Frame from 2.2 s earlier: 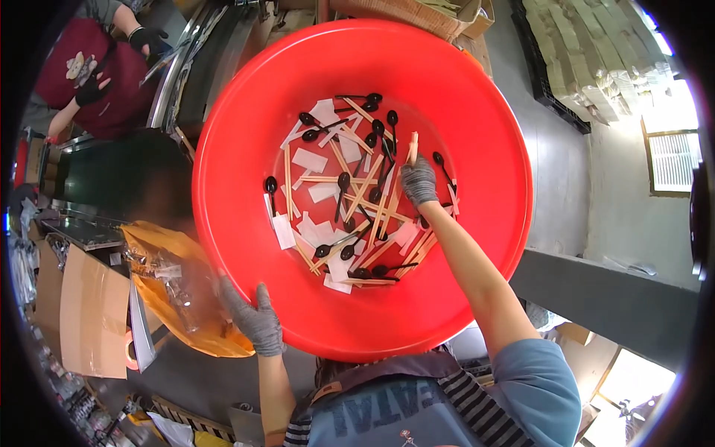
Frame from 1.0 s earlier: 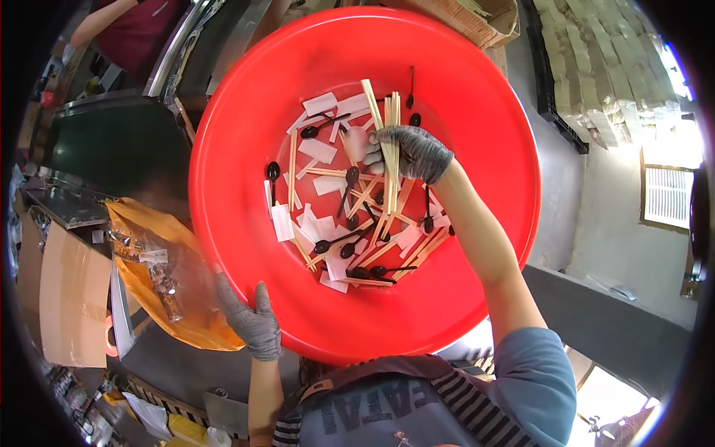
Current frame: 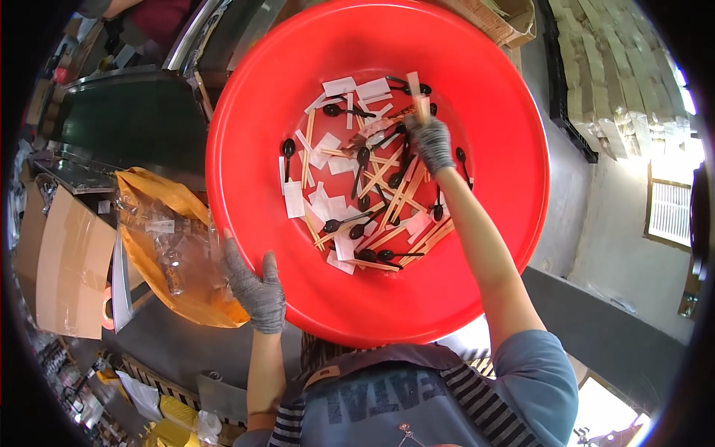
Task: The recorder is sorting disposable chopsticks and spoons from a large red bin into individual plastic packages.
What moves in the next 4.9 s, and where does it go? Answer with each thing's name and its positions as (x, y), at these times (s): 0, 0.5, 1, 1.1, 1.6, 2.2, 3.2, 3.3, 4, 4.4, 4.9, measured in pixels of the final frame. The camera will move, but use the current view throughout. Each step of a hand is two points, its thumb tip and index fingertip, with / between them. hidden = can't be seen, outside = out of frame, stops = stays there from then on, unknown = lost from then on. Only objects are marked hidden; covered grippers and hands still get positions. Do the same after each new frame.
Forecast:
large bundle of wooden chopsticks: (422, 110) (394, 117) (428, 163) (430, 160) (390, 210) (404, 201) (448, 215) (454, 215) (366, 267) (373, 263) (398, 245)
clear plastic cutlery packet: (385, 126) (377, 156) (376, 218) (381, 225) (383, 228) (372, 242) (341, 205) (335, 202) (334, 249) (339, 220) (335, 225)
left hand: (264, 256)/(224, 236) (276, 252)/(240, 230) (382, 195)/(383, 186) (391, 200)/(391, 192) (371, 182)/(372, 180) (374, 182)/(378, 176) (271, 185)/(273, 188) (275, 186)/(276, 188) (301, 168)/(297, 163) (333, 253)/(328, 255) (313, 261)/(305, 258)
right hand: (399, 122)/(401, 127) (368, 124)/(365, 125) (399, 147)/(393, 142) (402, 157)/(400, 152) (382, 226)/(385, 215) (385, 225)/(388, 206) (447, 226)/(449, 225) (450, 226)/(451, 224) (351, 267)/(348, 268) (358, 254)/(354, 261) (382, 239)/(378, 244)

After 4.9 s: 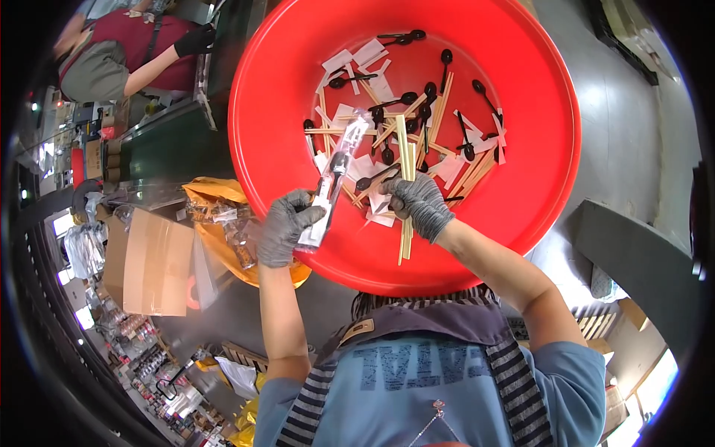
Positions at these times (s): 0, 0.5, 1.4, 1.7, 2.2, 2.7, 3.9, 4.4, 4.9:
large bundle of wooden chopsticks: (407, 188) (407, 186) (379, 181) (369, 188) (443, 138) (450, 93) (392, 107) (449, 100) (443, 145)
clear plastic cutlery packet: (336, 179) (335, 193) (346, 184) (325, 165) (218, 247) hidden hidden hidden hidden
small bunch of wooden chopsticks: hidden hidden hidden hidden hidden hidden (312, 140) (335, 105) (386, 170)
left hand: (321, 212)/(314, 211) (321, 220)/(313, 211) (376, 213)/(367, 202) (357, 201)/(360, 196) (228, 255)/(215, 262) (277, 208)/(247, 203) (317, 134)/(317, 136) (339, 113)/(331, 115) (386, 177)/(381, 174)
right hand: (388, 185)/(386, 190) (389, 173)/(387, 175) (365, 175)/(366, 177) (359, 188)/(357, 184) (422, 135)/(424, 140) (440, 98)/(454, 96) (374, 98)/(378, 95) (449, 117)/(446, 105) (429, 152)/(429, 144)

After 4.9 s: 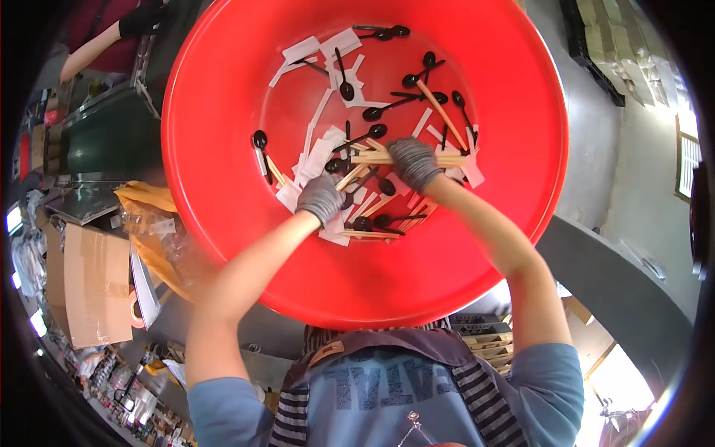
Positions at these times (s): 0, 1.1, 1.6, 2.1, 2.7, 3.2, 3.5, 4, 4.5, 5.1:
large bundle of wooden chopsticks: (408, 159) (456, 168) (401, 192) (424, 194) (402, 246) (412, 236) (416, 239) (424, 244) (414, 245) (413, 248)
small bunch of wooden chopsticks: (342, 183) (345, 140) (359, 211) (351, 221) (379, 242) (380, 235) (390, 243) (389, 256) (389, 250) (381, 251)
left hand: (342, 192)/(335, 187) (350, 156)/(342, 152) (381, 210)/(386, 203) (369, 219)/(368, 209) (400, 259)/(391, 225) (394, 257)/(392, 223) (395, 244)/(398, 230) (408, 257)/(404, 222) (407, 247)/(405, 220) (396, 247)/(391, 226)
right hand: (392, 164)/(392, 155) (443, 158)/(437, 145) (379, 191)/(379, 175) (404, 186)/(401, 172) (400, 257)/(389, 241) (422, 228)/(412, 221) (418, 241)/(409, 229) (427, 239)/(415, 233) (411, 249)/(400, 225) (417, 255)/(406, 239)

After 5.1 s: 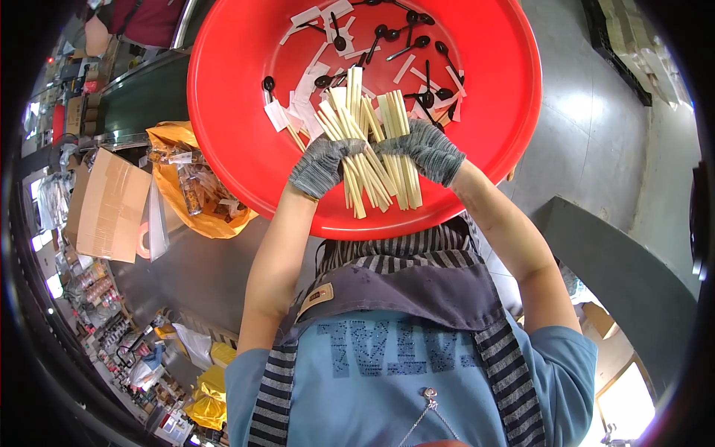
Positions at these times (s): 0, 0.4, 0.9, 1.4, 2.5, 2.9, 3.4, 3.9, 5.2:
large bundle of wooden chopsticks: (382, 149) (384, 148) (380, 140) (382, 143) (383, 161) (403, 144) outside hidden hidden
bundle of wooden chopsticks: hidden hidden hidden hidden hidden hidden (401, 129) (401, 129) (434, 136)
long strip of plastic cutlery packets: hidden hidden hidden hidden (307, 95) (307, 95) (307, 95) (306, 104) (285, 70)
left hand: (363, 144)/(363, 132) (365, 148)/(369, 130) (373, 135)/(376, 131) (360, 132)/(370, 137) (365, 154)/(369, 149) (405, 149)/(411, 131) (364, 172)/(361, 158) (311, 163)/(303, 134) (304, 122)/(305, 115)
right hand: (381, 149)/(375, 140) (386, 147)/(378, 139) (374, 154)/(377, 132) (398, 141)/(389, 135) (397, 148)/(386, 147) (389, 155)/(393, 132) outside (356, 39)/(355, 40) (439, 146)/(438, 146)

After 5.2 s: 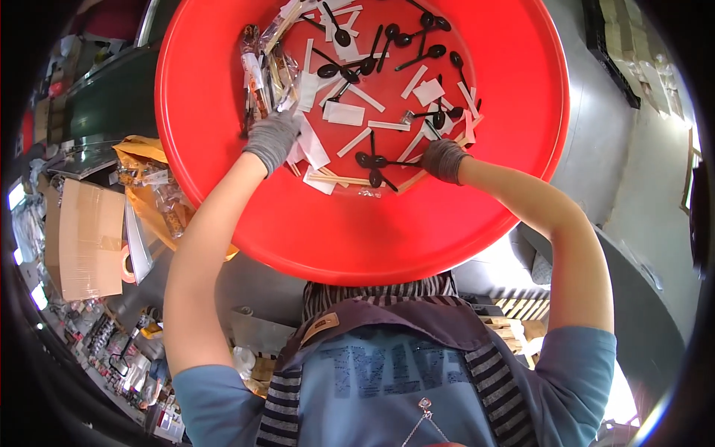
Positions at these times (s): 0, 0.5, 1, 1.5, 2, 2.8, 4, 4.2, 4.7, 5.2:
bundle of wooden chopsticks: (438, 162) (365, 168) (366, 164) (401, 192) (385, 219) (345, 209) (373, 227) (371, 226) (370, 214) (411, 114)
left hand: (292, 136)/(292, 127) (299, 142)/(301, 133) (303, 131)/(299, 127) (366, 175)/(354, 160) (371, 224)/(355, 187) (265, 180)/(273, 133) (365, 189)/(369, 166) (354, 178)/(361, 158) (353, 179)/(361, 157) (283, 145)/(283, 137)
right hand: (436, 163)/(435, 163) (365, 169)/(362, 165) (379, 186)/(386, 186) (387, 208)/(395, 201) (372, 206)/(362, 192) (342, 199)/(341, 189) (382, 213)/(372, 210) (386, 209)/(376, 208) (373, 211)/(361, 201) (421, 129)/(425, 125)

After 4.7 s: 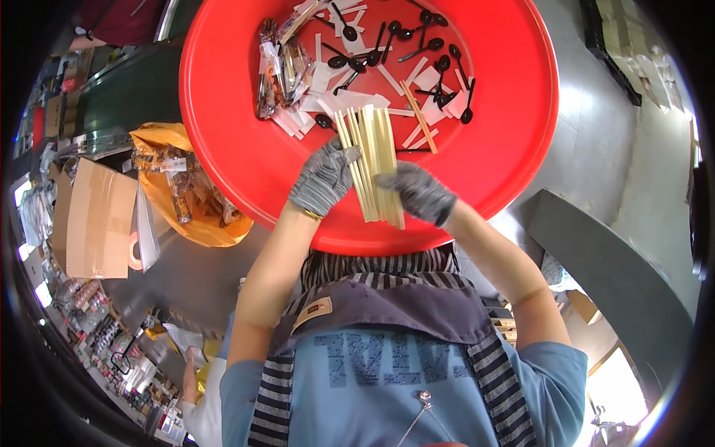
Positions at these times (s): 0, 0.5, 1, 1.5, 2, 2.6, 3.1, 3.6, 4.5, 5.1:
bundle of wooden chopsticks: (373, 165) (413, 101) (424, 107) (433, 116) outside hidden hidden hidden hidden hidden
long strip of plastic cutlery packets: (281, 67) (281, 67) (272, 63) (288, 65) (322, 90) (278, 106) (291, 9) (320, 47) outside (392, 40)
yellow-handled scissors: hidden hidden hidden hidden hidden hidden hidden hidden (542, 152) (397, 128)
left hand: (359, 152)/(367, 133) (295, 128)/(295, 123) (298, 97)/(285, 80) (299, 104)/(294, 101) (322, 138)/(323, 140) (303, 166)/(292, 138) (229, 38)/(211, 22) (248, 40)/(253, 39) outside (285, 52)/(296, 18)
right hand: (378, 180)/(367, 173) (425, 118)/(428, 115) (417, 120)/(403, 99) (414, 131)/(409, 123) outside (339, 110)/(320, 99) (438, 13)/(440, 7) (598, 104)/(590, 101) (536, 147)/(544, 126) (396, 144)/(372, 180)

